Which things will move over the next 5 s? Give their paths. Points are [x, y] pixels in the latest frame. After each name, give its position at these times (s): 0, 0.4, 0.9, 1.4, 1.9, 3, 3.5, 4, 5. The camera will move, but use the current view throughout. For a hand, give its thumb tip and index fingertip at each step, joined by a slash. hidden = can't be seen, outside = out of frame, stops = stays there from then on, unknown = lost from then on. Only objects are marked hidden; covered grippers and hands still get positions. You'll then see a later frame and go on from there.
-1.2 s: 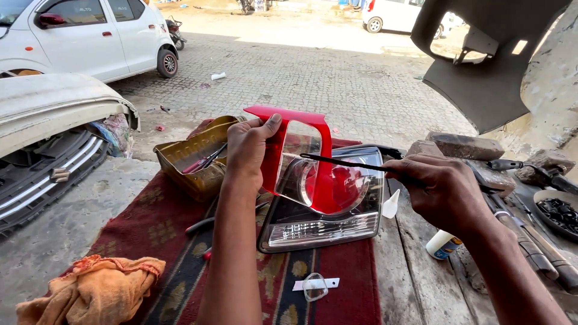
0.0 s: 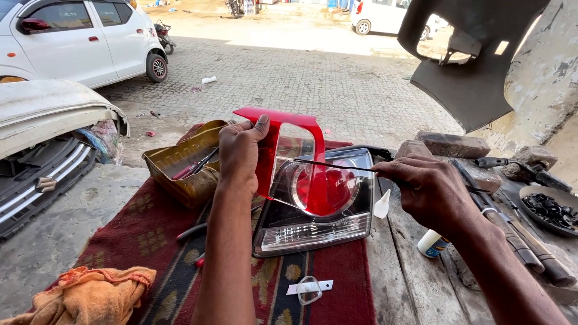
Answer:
red tail light lens with clear window: [284, 160] [283, 160] [285, 160] [285, 159] [285, 160] [302, 153] [322, 157] [338, 162] [362, 155]
flat dark metal blade: [345, 167] [345, 166] [347, 167] [347, 165] [345, 166] [436, 93] [487, 159] [471, 183] [502, 196]
left hand: [269, 118]/[277, 130] [268, 117]/[274, 131] [270, 117]/[276, 131] [271, 117]/[278, 129] [270, 117]/[278, 129] [284, 114]/[287, 125] [310, 115]/[310, 126] [330, 118]/[328, 128] [346, 117]/[345, 129]
right hand: [398, 179]/[371, 169] [411, 184]/[372, 169] [407, 183]/[373, 172] [408, 183]/[373, 166] [391, 184]/[370, 167] [450, 137]/[438, 130] [486, 174]/[487, 180] [478, 167]/[479, 177] [405, 120]/[394, 120]

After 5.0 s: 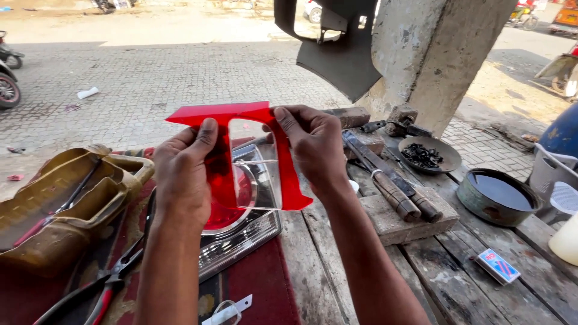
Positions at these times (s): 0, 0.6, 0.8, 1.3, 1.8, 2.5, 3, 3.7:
left hand: [215, 118]/[221, 132] [233, 136]/[228, 141] [233, 136]/[229, 141] [229, 135]/[225, 142] stops
right hand: [275, 111]/[267, 112] [279, 115]/[272, 111] [280, 116]/[272, 112] [279, 115]/[271, 112] [279, 118]/[271, 113] [271, 120]/[267, 114] stops

